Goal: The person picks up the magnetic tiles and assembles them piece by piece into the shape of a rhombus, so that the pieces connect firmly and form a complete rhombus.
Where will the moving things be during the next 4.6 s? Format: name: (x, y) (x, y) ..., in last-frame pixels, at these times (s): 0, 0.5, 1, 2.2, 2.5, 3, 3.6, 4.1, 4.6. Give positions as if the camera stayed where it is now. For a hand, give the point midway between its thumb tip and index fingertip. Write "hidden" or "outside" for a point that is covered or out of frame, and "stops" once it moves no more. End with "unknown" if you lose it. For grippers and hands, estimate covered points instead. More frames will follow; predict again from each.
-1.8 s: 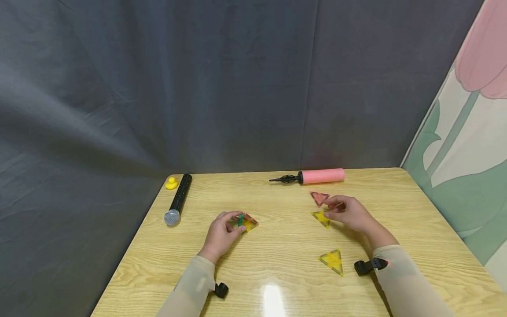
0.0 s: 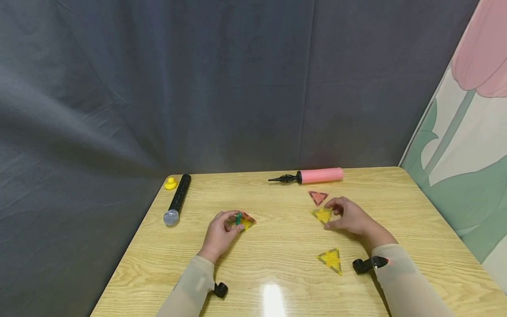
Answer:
left hand: (248, 219) (248, 219) (248, 219) (271, 219) (285, 224) (303, 235) (318, 247) (325, 253) (331, 257)

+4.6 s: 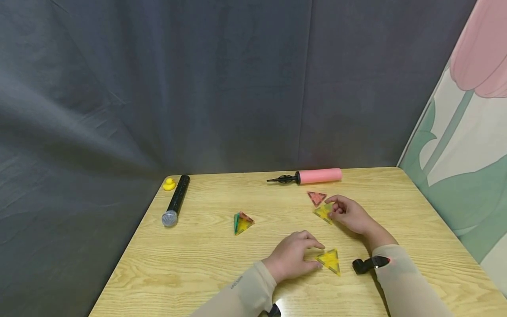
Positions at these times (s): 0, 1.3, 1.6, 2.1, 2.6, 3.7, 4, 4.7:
yellow triangular magnetic tile: (324, 212) (324, 212) (324, 213) (324, 212) (324, 212) (316, 209) (314, 210) (309, 211)
yellow triangular magnetic tile: (330, 259) (331, 260) (328, 259) (324, 256) (319, 251) (309, 240) (305, 236) (301, 231)
left hand: (330, 257) (333, 265) (331, 264) (326, 259) (321, 254) (311, 243) (308, 240) (304, 235)
right hand: (333, 209) (333, 208) (333, 208) (333, 208) (333, 207) (325, 204) (323, 205) (318, 207)

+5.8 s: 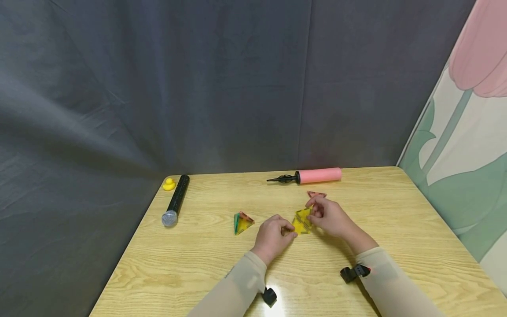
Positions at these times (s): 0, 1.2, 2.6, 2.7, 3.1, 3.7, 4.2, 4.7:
right hand: (313, 213) (313, 224) stops

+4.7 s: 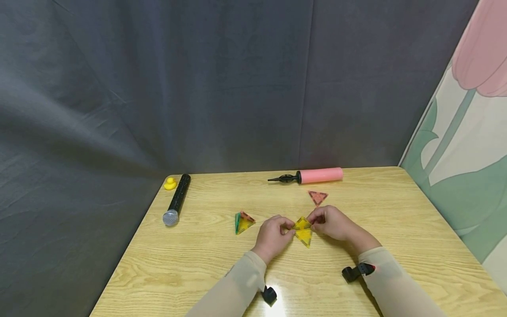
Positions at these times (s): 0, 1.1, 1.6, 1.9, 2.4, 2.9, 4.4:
right hand: (315, 225) (320, 216) (326, 206) (329, 200) (331, 195) (327, 196) (322, 200)

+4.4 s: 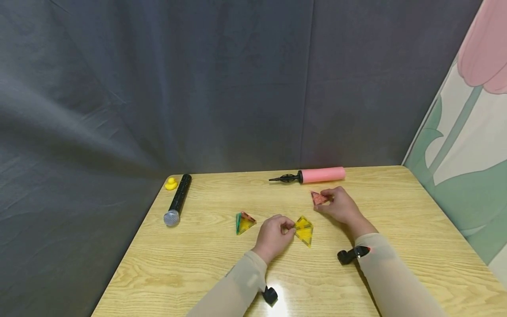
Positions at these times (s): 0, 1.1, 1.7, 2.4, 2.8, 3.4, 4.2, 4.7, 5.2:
red triangular magnetic tile: (319, 198) (321, 199) (319, 201) (318, 202) (319, 199) (322, 203) (324, 217) (324, 222) (322, 224)
right hand: (324, 200) (325, 200) (327, 199) (328, 201) (329, 199) (332, 202) (334, 214) (335, 218) (333, 219)

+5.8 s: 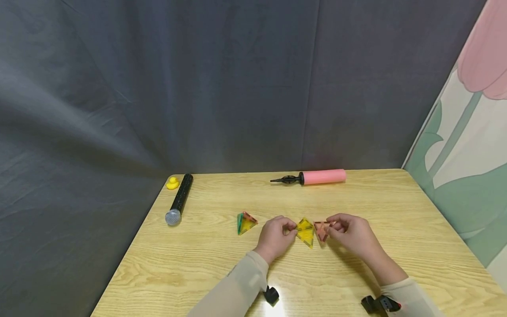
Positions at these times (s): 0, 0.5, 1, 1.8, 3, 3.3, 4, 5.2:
yellow triangular magnetic tile: (305, 225) (305, 225) (306, 226) (308, 228) (310, 231) (310, 231) (310, 232) (311, 236)
red triangular magnetic tile: (322, 230) (321, 233) (320, 236) (318, 238) (318, 239) stops
left hand: (302, 230) (303, 230) (304, 230) (305, 232) (308, 234) (308, 235) (309, 235) (312, 238)
right hand: (333, 226) (332, 229) (329, 231) (325, 233) (322, 233) (322, 234) (322, 234) (322, 241)

